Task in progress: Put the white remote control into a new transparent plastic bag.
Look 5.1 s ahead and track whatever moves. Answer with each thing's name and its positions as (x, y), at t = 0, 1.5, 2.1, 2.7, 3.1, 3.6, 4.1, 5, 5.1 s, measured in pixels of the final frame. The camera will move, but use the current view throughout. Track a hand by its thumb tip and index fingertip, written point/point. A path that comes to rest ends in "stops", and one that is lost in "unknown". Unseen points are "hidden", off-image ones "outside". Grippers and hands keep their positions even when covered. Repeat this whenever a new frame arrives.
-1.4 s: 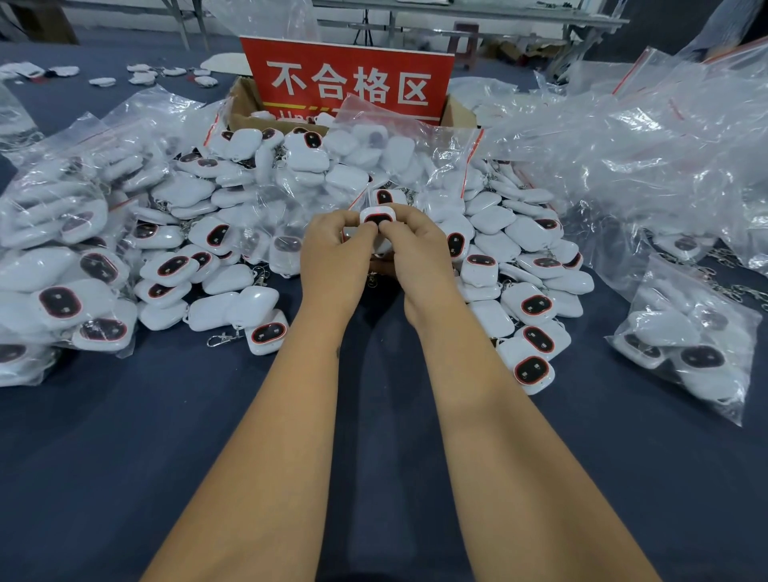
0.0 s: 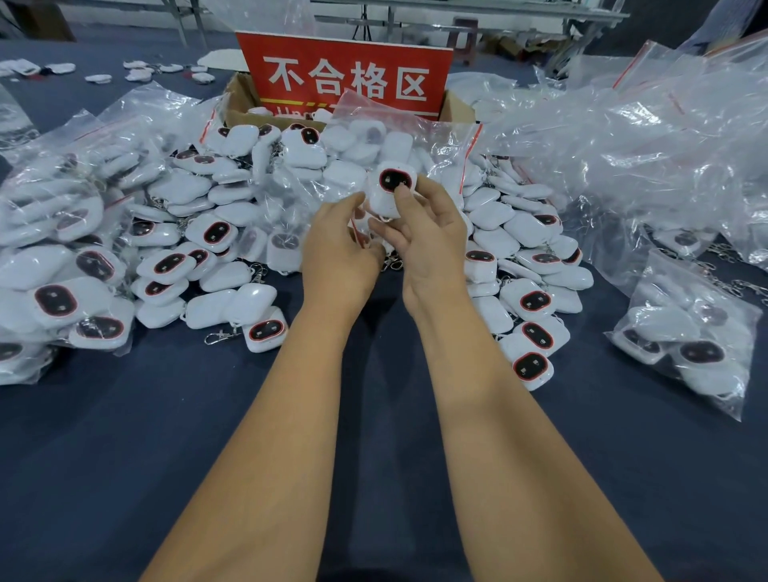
white key fob remote: hidden hidden (393, 212) (377, 214) (372, 220) (375, 220) (376, 223) (377, 221) (383, 215)
left hand: (373, 240)/(368, 197) (347, 242)/(345, 180) (341, 231)/(353, 198) (354, 216)/(374, 224) (357, 218)/(371, 233) (365, 218)/(381, 223) (372, 223)/(379, 234) (370, 215)/(382, 223) (360, 219)/(380, 211)
right hand: (393, 195)/(396, 182) (433, 253)/(430, 213) (385, 211)/(399, 195) (364, 220)/(361, 221) (362, 231)/(362, 224) (377, 221)/(371, 205) (380, 225)/(371, 212) (379, 224)/(372, 213) (387, 218)/(386, 207)

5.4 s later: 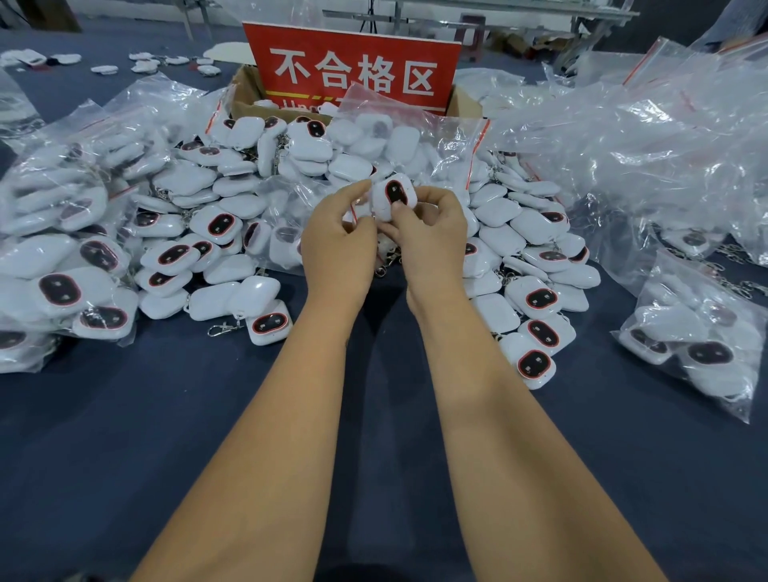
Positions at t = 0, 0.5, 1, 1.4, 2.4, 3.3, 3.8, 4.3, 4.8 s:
clear zip bag with red seal holding remotes: (300, 218) (303, 220) (320, 209) (335, 207) (297, 227) stops
left hand: (362, 222)/(374, 179) (364, 216)/(375, 174) (280, 189)/(289, 180) (319, 196)/(312, 178) (355, 221)/(362, 195) (385, 210)/(393, 192) (388, 216)/(393, 193) (380, 215)/(385, 199) (381, 217)/(383, 204)
right hand: (392, 204)/(404, 199) (373, 231)/(357, 248) (407, 248)/(392, 222) (402, 252)/(399, 215) (381, 221)/(388, 203) (382, 219)/(382, 209) (391, 218)/(381, 205) (387, 220)/(381, 207) (383, 221)/(376, 211)

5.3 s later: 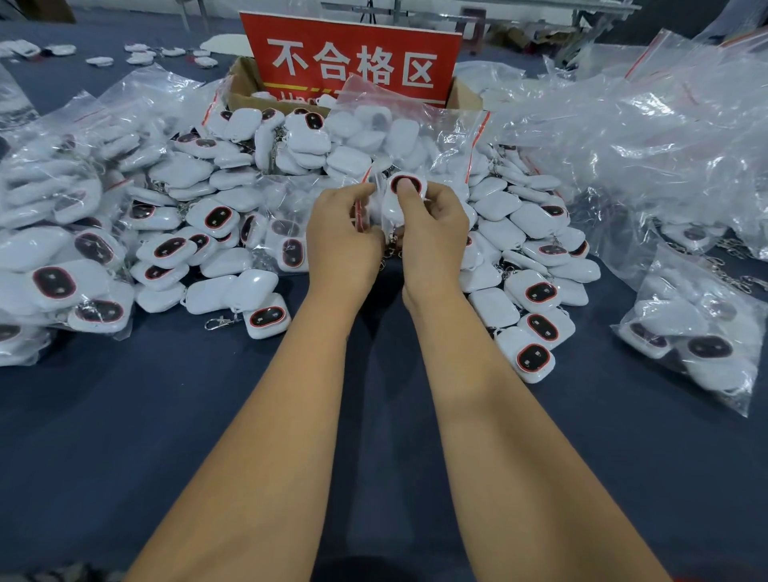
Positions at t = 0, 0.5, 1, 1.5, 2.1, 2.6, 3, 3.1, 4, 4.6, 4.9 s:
clear zip bag with red seal holding remotes: (298, 220) (296, 220) (297, 222) (328, 206) (303, 225) stops
white key fob remote: (402, 197) (383, 193) hidden hidden hidden hidden hidden hidden hidden hidden hidden
left hand: (368, 232)/(369, 183) (377, 213)/(354, 162) (374, 208)/(359, 146) (312, 217)/(302, 151) (360, 224)/(385, 215) (350, 213)/(364, 195) (360, 189)/(368, 179) (363, 192)/(372, 181) (372, 205)/(382, 185) (377, 207)/(385, 188) (375, 209)/(383, 193)
right hand: (401, 186)/(402, 194) (381, 192)/(396, 194) (377, 204)/(393, 233) (412, 214)/(412, 190) (401, 237)/(403, 215) (400, 228)/(398, 194) (388, 213)/(389, 191) (388, 215)/(387, 195) (379, 218)/(376, 201) (389, 213)/(381, 198) (388, 212)/(378, 196)

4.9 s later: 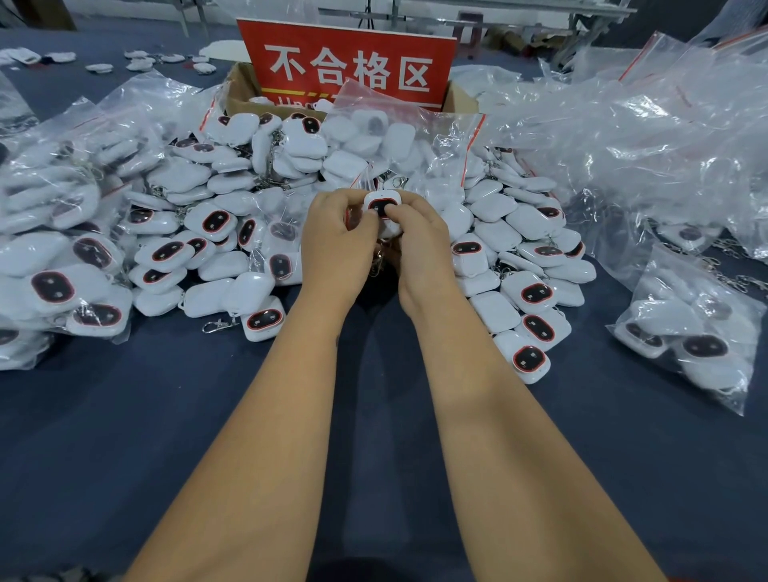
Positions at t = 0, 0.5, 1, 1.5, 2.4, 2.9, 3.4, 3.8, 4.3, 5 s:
white key fob remote: (383, 212) (382, 212) (388, 214) (389, 184) hidden hidden hidden hidden hidden hidden
white key fob remote: hidden hidden hidden hidden hidden hidden (394, 206) (394, 178) (376, 206) (378, 209)
left hand: (371, 212)/(379, 196) (368, 212)/(371, 207) (347, 212)/(364, 186) (380, 234)/(374, 191) (344, 222)/(350, 167) (370, 228)/(392, 204) (332, 221)/(343, 178) (345, 207)/(359, 185) (355, 204)/(370, 199) (361, 206)/(366, 206)
right hand: (384, 215)/(374, 199) (380, 218)/(371, 201) (386, 208)/(380, 205) (391, 183)/(402, 178) (394, 204)/(386, 177) (419, 240)/(422, 225) (405, 201)/(416, 167) (396, 181)/(402, 172) (375, 224)/(372, 199) (377, 214)/(368, 201)

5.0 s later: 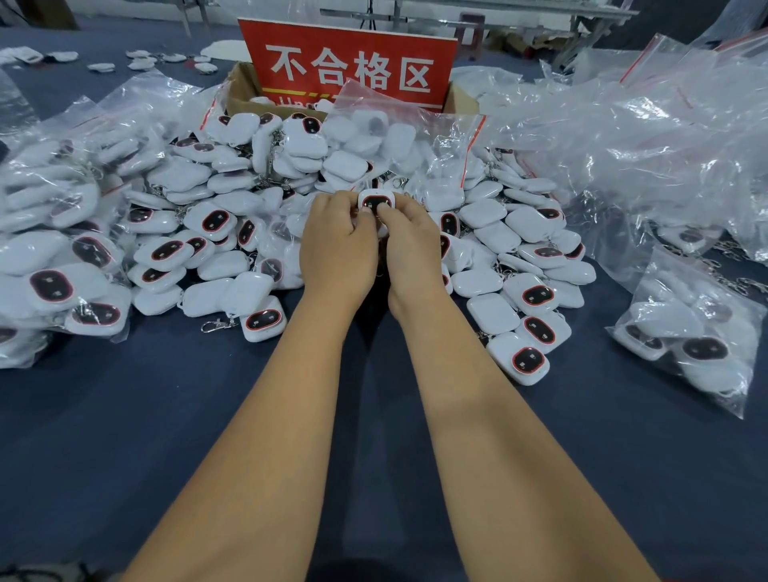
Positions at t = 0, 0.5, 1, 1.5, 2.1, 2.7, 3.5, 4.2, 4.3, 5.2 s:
white key fob remote: (377, 209) (376, 211) (372, 211) (384, 201) (377, 191) hidden hidden hidden hidden hidden
white key fob remote: hidden hidden hidden hidden hidden hidden (430, 194) (386, 204) (381, 196) (381, 210)
left hand: (360, 206)/(365, 206) (363, 207)/(371, 212) (360, 205)/(363, 217) (351, 201)/(372, 198) (343, 207)/(350, 163) (329, 206)/(340, 164) (347, 213)/(366, 183) (313, 210)/(327, 169) (334, 213)/(354, 179) (351, 212)/(364, 187)
right hand: (376, 215)/(367, 201) (376, 214)/(369, 203) (370, 216)/(363, 202) (385, 198)/(380, 194) (379, 195)/(405, 186) (383, 221)/(373, 211) (440, 198)/(451, 177) (401, 200)/(391, 212) (392, 193)/(391, 192) (370, 221)/(379, 199)

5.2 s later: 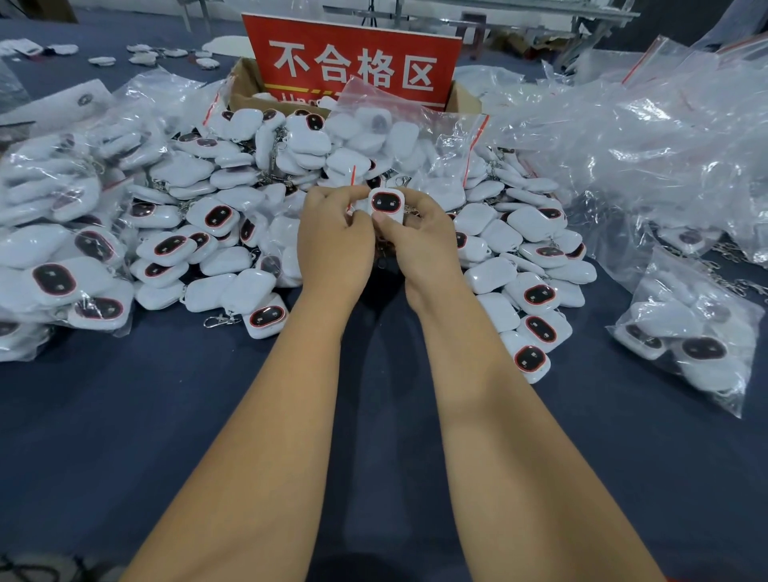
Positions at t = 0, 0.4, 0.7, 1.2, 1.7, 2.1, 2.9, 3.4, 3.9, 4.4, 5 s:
clear zip bag with red seal holding remotes: (292, 232) (292, 232) (291, 231) (291, 233) (292, 233) (290, 232) (287, 227) (315, 210) (292, 232) stops
left hand: (355, 210)/(367, 184) (359, 199)/(374, 189) (362, 200)/(374, 193) (367, 200)/(376, 194) (364, 204)/(368, 206) (355, 202)/(369, 186) (336, 194)/(344, 153) (291, 196)/(301, 159) (354, 217)/(380, 208) (328, 213)/(339, 168) (359, 204)/(368, 189)
right hand: (373, 218)/(383, 197) (366, 218)/(372, 191) (379, 209)/(371, 194) (379, 212)/(373, 193) (379, 216)/(367, 195) (392, 205)/(388, 192) (357, 204)/(349, 219) (374, 249)/(373, 208) (387, 248)/(385, 242) (378, 205)/(388, 206) (376, 216)/(383, 192)

